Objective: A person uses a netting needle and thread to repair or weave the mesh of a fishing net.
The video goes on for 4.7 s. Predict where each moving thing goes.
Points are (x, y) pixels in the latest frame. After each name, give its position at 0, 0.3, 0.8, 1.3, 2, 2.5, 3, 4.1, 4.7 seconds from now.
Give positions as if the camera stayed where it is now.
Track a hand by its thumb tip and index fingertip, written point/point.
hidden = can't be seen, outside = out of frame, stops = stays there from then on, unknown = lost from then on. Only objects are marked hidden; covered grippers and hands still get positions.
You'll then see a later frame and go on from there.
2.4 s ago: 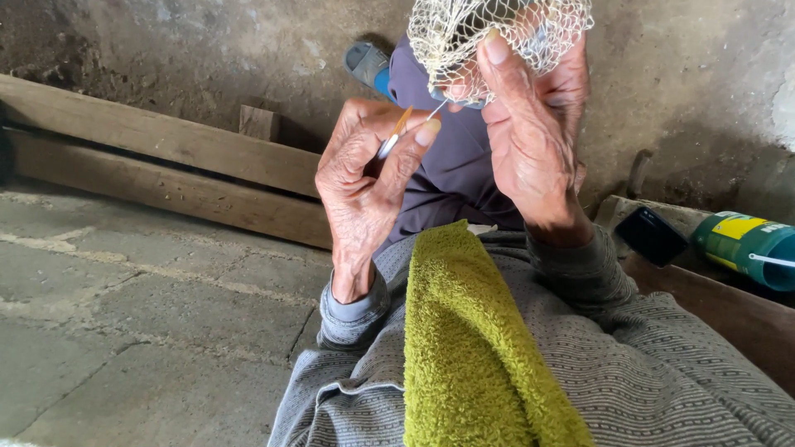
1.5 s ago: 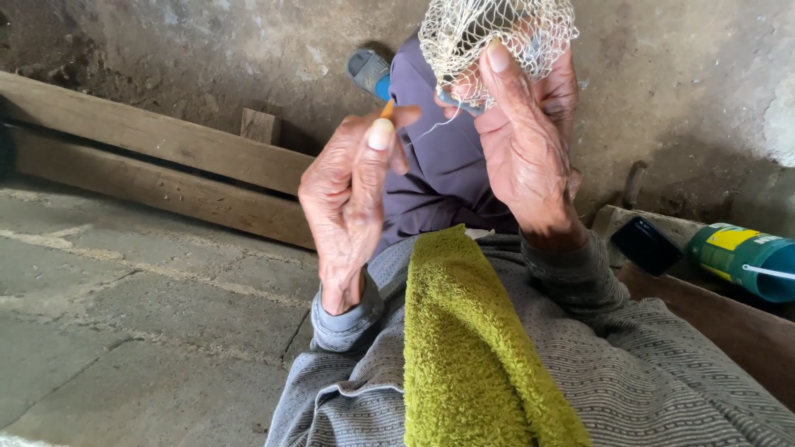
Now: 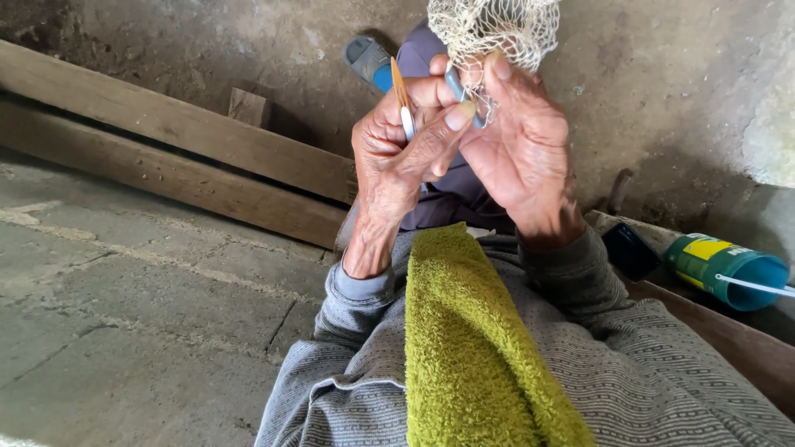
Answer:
white fishing net: (493, 31) (487, 36) (485, 46) (484, 49) (471, 49) (464, 53) (461, 58) (464, 63) (469, 62)
orange netting needle with thread: (404, 106) (396, 111) (393, 119) (382, 126) (337, 136) (324, 145) (337, 144) (395, 130) (403, 125)
blue-grey mesh gauge: (460, 92) (453, 95) (449, 100) (446, 107) (433, 104) (427, 108) (422, 115) (421, 112) (423, 107)
left hand: (463, 115)/(457, 96) (457, 120)/(456, 98) (455, 123)/(449, 111) (444, 128)/(438, 128) (406, 131)/(394, 128) (388, 137)/(379, 136) (369, 141)/(385, 138) (404, 143)/(402, 122) (415, 133)/(410, 114)
right hand: (493, 70)/(484, 74) (488, 71)/(474, 44) (469, 99)/(461, 69) (481, 103)/(482, 95) (457, 103)/(445, 115) (443, 98)/(434, 98) (437, 103)/(426, 104) (436, 102)/(423, 100) (438, 101)/(428, 95)

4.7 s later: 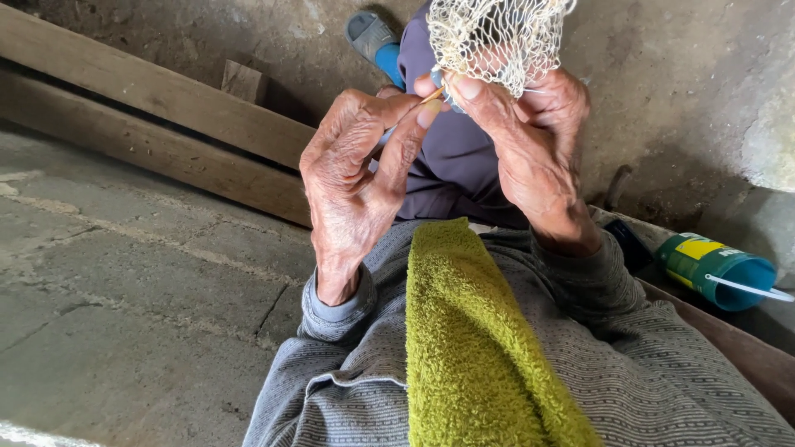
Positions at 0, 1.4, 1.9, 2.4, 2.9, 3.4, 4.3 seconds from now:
white fishing net: (498, 38) (494, 45) (486, 44) (493, 47) (489, 49) (488, 48) (518, 50)
orange netting needle with thread: (420, 107) (418, 119) (368, 154) (347, 127) (331, 130) (333, 130) (392, 75)
blue-grey mesh gauge: (442, 87) (443, 111) (428, 105) (433, 104) (429, 101) (427, 93) (453, 99)
left hand: (431, 116)/(428, 95) (425, 128)/(427, 125) (374, 133)/(385, 119) (407, 130)/(401, 129) (390, 137)/(384, 139) (395, 137)/(389, 136) (447, 86)/(453, 80)
right hand: (459, 81)/(449, 74) (470, 104)/(436, 126) (457, 106)/(442, 86) (452, 104)/(451, 87) (447, 100)/(440, 90) (443, 117)/(443, 97) (463, 111)/(493, 138)

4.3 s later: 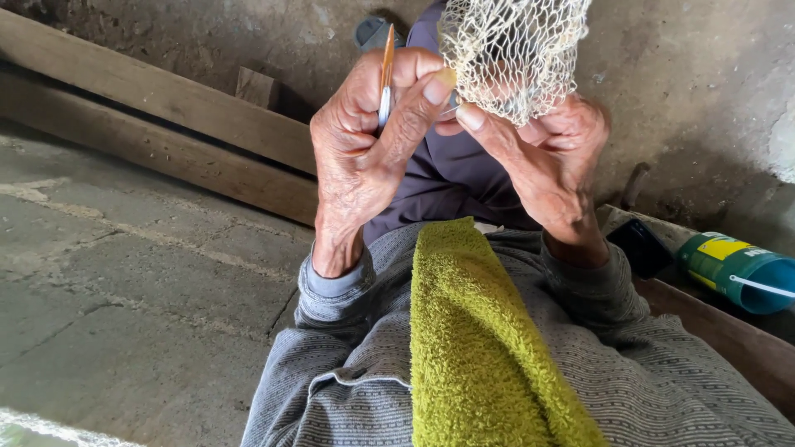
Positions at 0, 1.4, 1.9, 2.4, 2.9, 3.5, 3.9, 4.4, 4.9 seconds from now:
white fishing net: (513, 52) (529, 45) (530, 39) (537, 37) (536, 38) (555, 46) (571, 49) (560, 40) (553, 37)
orange netting needle with thread: (386, 81) (409, 79) (420, 87) (421, 73) (420, 69) (438, 72) (449, 68) (428, 79) (439, 73)
blue-grey mesh gauge: (452, 102) hidden (488, 97) (486, 91) hidden hidden hidden hidden hidden
left hand: (440, 90)/(447, 84) (481, 87)/(467, 70) (475, 82)/(480, 58) (475, 77)/(481, 45) (483, 72)/(483, 49) (502, 65)/(506, 56) (510, 67)/(518, 45) (506, 72)/(499, 48) (501, 63)/(509, 38)
right hand: (462, 114)/(493, 139) (491, 102)/(504, 61) (513, 92)/(509, 52) (508, 95)/(506, 61) (497, 94)/(504, 66) (514, 91)/(528, 69) (532, 95)/(557, 71) (523, 81)/(514, 134) (514, 75)/(519, 50)

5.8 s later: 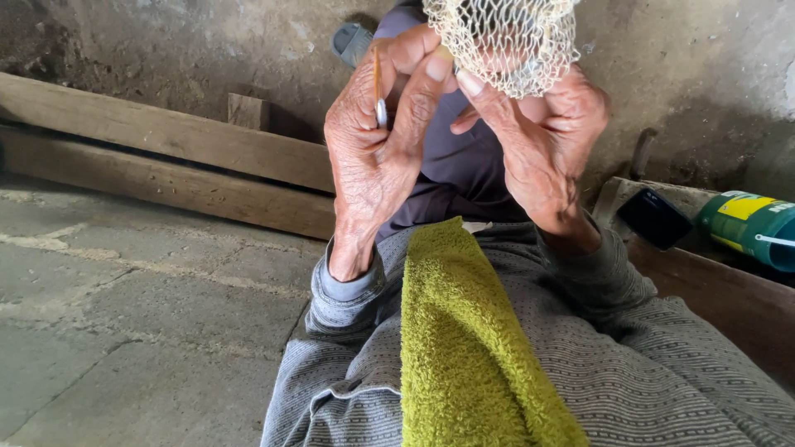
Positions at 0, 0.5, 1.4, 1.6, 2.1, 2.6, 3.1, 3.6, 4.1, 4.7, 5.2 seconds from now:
white fishing net: (503, 40) (488, 41) (483, 36) (484, 37) (487, 38) (488, 37) (476, 33) (473, 30) (464, 31) (467, 28) (470, 25)
orange netting needle with thread: (379, 92) (356, 82) (357, 94) (358, 95) (362, 94) (362, 94) (358, 97) (356, 95) (350, 102) (347, 102) (413, 86)
blue-grey mesh gauge: hidden hidden (449, 80) (450, 81) (455, 80) (455, 76) (450, 71) (444, 65) (438, 66) (435, 58) (435, 44)
left hand: (437, 69)/(442, 44) (431, 66)/(433, 49) (428, 73)/(430, 48) (428, 76)/(427, 59) (437, 73)/(439, 56) (433, 72)/(435, 59) (432, 71)/(434, 54) (433, 72)/(432, 47) (431, 79)/(426, 54) (426, 77)/(424, 51) (412, 112)/(427, 80)
right hand: (468, 79)/(485, 65) (461, 82)/(472, 59) (468, 63)/(467, 50) (467, 63)/(469, 49) (469, 66)/(474, 46) (471, 61)/(478, 44) (469, 55)/(471, 28) (463, 53)/(464, 45) (458, 64)/(451, 69) (463, 64)/(453, 63) (464, 56)/(453, 55)

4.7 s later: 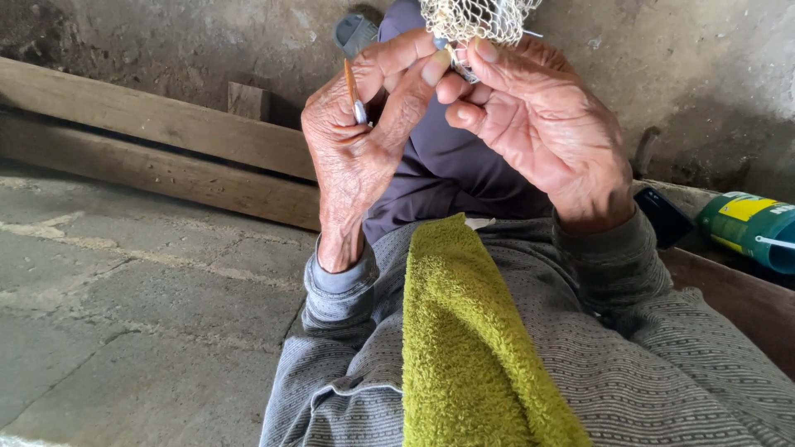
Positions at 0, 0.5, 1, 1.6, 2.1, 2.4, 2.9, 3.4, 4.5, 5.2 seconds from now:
orange netting needle with thread: (354, 94) (423, 78) (431, 72) (438, 66) (444, 62) (447, 62) (452, 59) (448, 63) (458, 66) (467, 66)
left hand: (436, 69)/(435, 42) (422, 105)/(439, 73) (430, 93)/(446, 70) (432, 87)/(447, 61) (440, 82)/(455, 60) (440, 82)/(455, 64) (445, 82)/(459, 65) (447, 80)/(458, 55) (431, 72)/(415, 71) (445, 86)/(462, 56)
right hand: (473, 56)/(463, 55) (475, 48)/(464, 47) (473, 57)/(464, 44) (484, 57)/(510, 41) (485, 55)/(495, 38) (488, 58)/(516, 40) (490, 52)/(489, 41) (488, 53)/(482, 47) (489, 59)/(471, 62) (450, 89)/(451, 59)

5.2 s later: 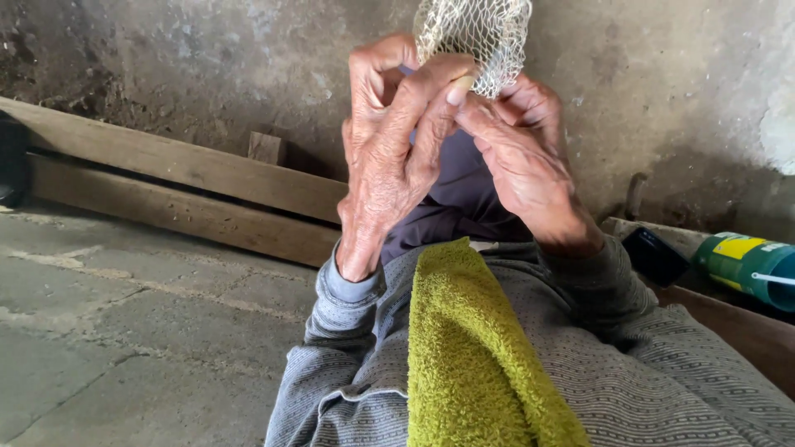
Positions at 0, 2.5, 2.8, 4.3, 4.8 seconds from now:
white fishing net: (476, 37) (422, 52) (458, 44) (501, 31) (497, 29)
orange netting needle with thread: (470, 75) hidden (255, 211) hidden hidden
left hand: (453, 90)/(466, 68) (413, 232)/(538, 200) (227, 202)/(220, 196) unknown
right hand: (455, 102)/(456, 78) (418, 89)/(418, 77) (435, 85)/(443, 70) (501, 64)/(506, 43) (499, 60)/(501, 42)

